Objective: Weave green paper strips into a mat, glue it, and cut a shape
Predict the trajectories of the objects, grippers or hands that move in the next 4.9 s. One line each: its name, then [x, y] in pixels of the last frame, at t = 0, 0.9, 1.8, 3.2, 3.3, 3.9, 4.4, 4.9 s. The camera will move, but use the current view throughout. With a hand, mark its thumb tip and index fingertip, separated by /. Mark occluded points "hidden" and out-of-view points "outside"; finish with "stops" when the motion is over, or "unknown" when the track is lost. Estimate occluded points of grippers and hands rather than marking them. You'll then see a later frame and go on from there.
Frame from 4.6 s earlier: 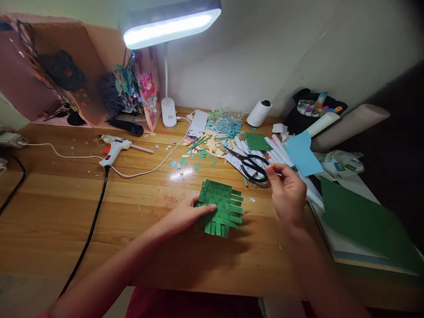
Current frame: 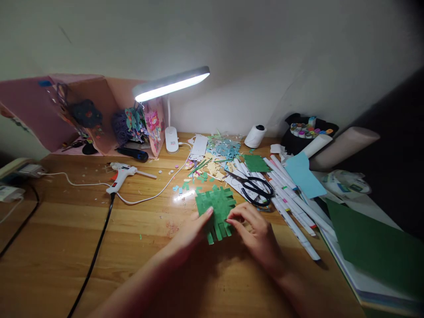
green woven paper mat: [216, 212] [220, 222] [213, 210] [208, 200] [207, 200] [219, 217] [220, 219] [218, 214]
left hand: [216, 208]/[223, 212] [220, 215]/[225, 215] [213, 207]/[218, 206] [207, 201]/[211, 196] [207, 201]/[211, 197] [217, 214]/[223, 211] stops
right hand: [230, 218]/[229, 222] [231, 223]/[227, 223] [240, 203]/[238, 206] [228, 231]/[218, 215] [229, 230]/[219, 211] [232, 225]/[217, 223] [230, 229]/[217, 226] [221, 236]/[211, 234]

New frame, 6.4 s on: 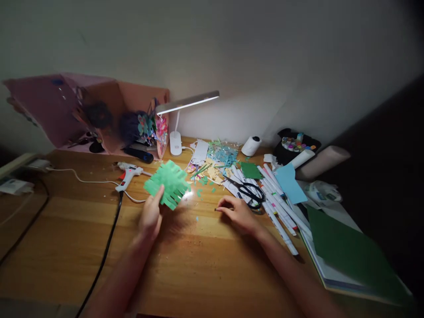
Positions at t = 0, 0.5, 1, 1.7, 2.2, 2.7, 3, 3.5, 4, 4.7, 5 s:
green woven paper mat: [168, 184] [178, 214] [188, 224] [208, 216] [207, 216] [207, 217] [207, 216] [202, 211] [204, 213] stops
left hand: [164, 187]/[167, 181] [176, 212]/[184, 213] [187, 222]/[192, 222] [211, 211]/[209, 207] [211, 209]/[208, 206] [210, 212]/[208, 207] [210, 210]/[206, 206] [206, 206]/[203, 202] [210, 208]/[208, 202] stops
right hand: [217, 206]/[218, 209] [209, 186]/[202, 181] [213, 192]/[209, 191] [211, 207]/[212, 204] [213, 208]/[212, 206] [216, 209]/[214, 202] [212, 209]/[215, 202] [219, 203]/[221, 196] [215, 206]/[216, 206] stops

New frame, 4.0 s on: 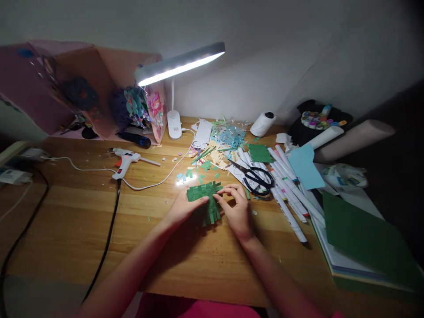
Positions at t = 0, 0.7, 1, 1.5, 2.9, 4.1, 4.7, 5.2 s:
left hand: [212, 198]/[210, 189] [211, 197]/[209, 189] [213, 199]/[211, 191] [214, 199]/[212, 193] [214, 197]/[211, 192] [212, 196]/[209, 189] [206, 191]/[202, 184] [203, 191]/[199, 184]
right hand: [217, 194]/[218, 194] [223, 192]/[221, 192] [220, 193]/[219, 193] [223, 193]/[220, 195] [223, 193]/[220, 193] [222, 194]/[220, 194] [222, 195]/[220, 195] [263, 180]/[260, 181]

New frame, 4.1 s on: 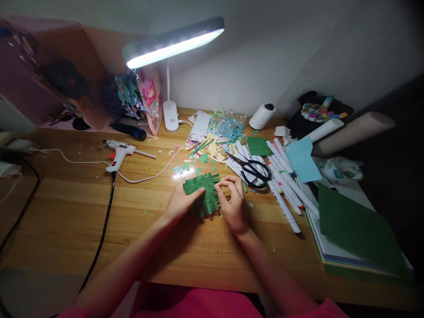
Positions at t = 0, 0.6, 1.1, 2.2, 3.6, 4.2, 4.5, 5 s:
left hand: [209, 189]/[206, 182] [203, 184]/[199, 178] [200, 184]/[196, 177] [209, 194]/[207, 185] [204, 189]/[202, 181] [205, 188]/[204, 181] [207, 189]/[206, 181] [200, 180]/[199, 175]
right hand: [219, 187]/[217, 187] [219, 188]/[216, 188] [260, 173]/[257, 174] [224, 182]/[222, 183] [231, 177]/[234, 182] [215, 189]/[212, 186] [214, 189]/[213, 189] [218, 189]/[217, 191]

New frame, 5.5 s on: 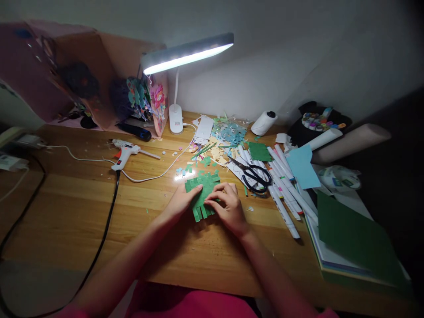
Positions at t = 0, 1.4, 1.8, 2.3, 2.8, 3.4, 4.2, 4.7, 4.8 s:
green woven paper mat: [203, 194] [202, 185] [197, 181] [198, 183] [196, 180] [215, 192] [207, 184] [200, 183] [204, 189]
left hand: [206, 186]/[205, 182] [201, 179]/[201, 178] [194, 175]/[194, 173] [196, 176]/[196, 172] [192, 174]/[192, 170] [207, 199]/[221, 199] [205, 186]/[202, 182] [199, 182]/[195, 176] [203, 186]/[199, 179]
right hand: [207, 200]/[206, 200] [212, 192]/[212, 198] [217, 190]/[212, 192] [214, 191]/[212, 196] [214, 191]/[214, 197] [228, 183]/[218, 186] [218, 190]/[221, 194] [225, 184]/[220, 190] [221, 187]/[216, 190]

